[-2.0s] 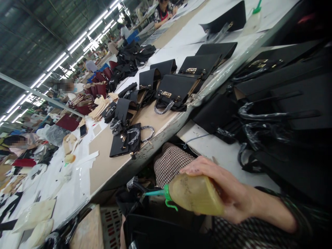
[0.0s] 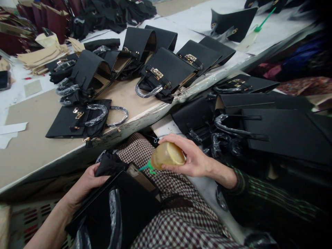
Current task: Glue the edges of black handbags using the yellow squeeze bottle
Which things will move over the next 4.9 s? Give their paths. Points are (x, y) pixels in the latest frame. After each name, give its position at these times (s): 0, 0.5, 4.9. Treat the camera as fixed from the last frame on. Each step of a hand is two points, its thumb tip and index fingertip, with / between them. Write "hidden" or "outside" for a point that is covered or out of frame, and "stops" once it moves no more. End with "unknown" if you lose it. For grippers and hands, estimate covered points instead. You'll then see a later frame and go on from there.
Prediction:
yellow squeeze bottle with green nozzle: (166, 156) (166, 163) (181, 175)
black handbag with wrapped handles: (117, 206) (117, 209) (127, 212)
left hand: (116, 175)/(114, 169) (117, 176)/(115, 169) (114, 219)/(104, 226)
right hand: (161, 169)/(159, 144) (161, 177)/(157, 152) (176, 178)/(176, 165)

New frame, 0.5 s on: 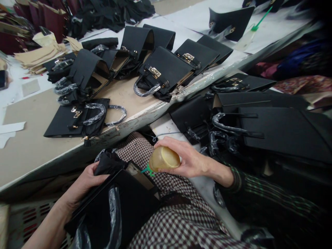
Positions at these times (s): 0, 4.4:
yellow squeeze bottle with green nozzle: (163, 160) (179, 173)
black handbag with wrapped handles: (115, 205) (126, 209)
left hand: (115, 173)/(114, 167) (113, 216)/(103, 223)
right hand: (159, 174)/(155, 150) (173, 175)/(173, 163)

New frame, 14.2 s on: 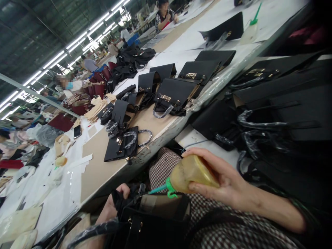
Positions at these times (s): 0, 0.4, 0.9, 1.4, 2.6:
yellow squeeze bottle with green nozzle: (191, 176) (189, 165) (181, 162) (184, 164) (202, 176)
black handbag with wrapped handles: (150, 221) (160, 211) (159, 211) (160, 211) hidden
left hand: (133, 196)/(131, 201) (144, 187)/(140, 183) (146, 185)/(143, 181) (149, 184)/(145, 182) unknown
right hand: (188, 184)/(185, 157) (188, 174)/(184, 153) (180, 174)/(175, 153) (183, 178)/(177, 155) (199, 190)/(191, 169)

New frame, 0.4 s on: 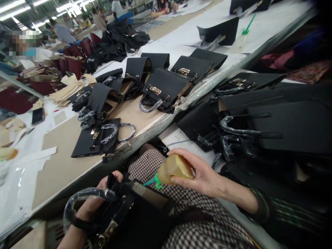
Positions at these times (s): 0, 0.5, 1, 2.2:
yellow squeeze bottle with green nozzle: (174, 170) (165, 166) (168, 168) (184, 180)
left hand: (119, 190)/(115, 184) (122, 187)/(119, 182) (126, 186)/(121, 183) unknown
right hand: (171, 180)/(169, 155) (162, 180)/(160, 155) (166, 185)/(162, 157) (180, 195)/(173, 171)

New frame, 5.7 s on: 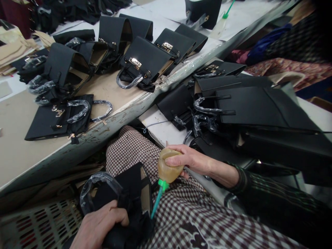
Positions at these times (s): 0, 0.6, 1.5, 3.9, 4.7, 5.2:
yellow squeeze bottle with green nozzle: (170, 165) (170, 169) (166, 161) hidden hidden (164, 141)
black handbag with wrapped handles: (123, 206) (124, 207) (123, 204) hidden outside outside
black handbag with wrapped handles: (59, 119) (59, 119) (59, 119) (59, 119) (58, 115) (57, 126)
left hand: (110, 230)/(125, 227) (107, 225)/(125, 224) (105, 222)/(125, 222) unknown

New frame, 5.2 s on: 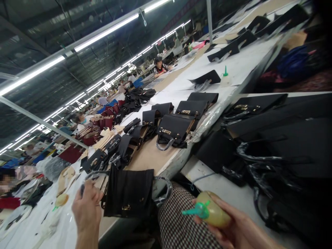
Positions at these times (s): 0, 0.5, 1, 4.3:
yellow squeeze bottle with green nozzle: (212, 211) outside outside outside
black handbag with wrapped handles: (130, 194) outside outside outside
left hand: (95, 178)/(97, 185) (73, 248)/outside outside/(159, 239) outside
right hand: (206, 197)/(197, 205) (221, 232)/outside outside (222, 236)/(210, 248)

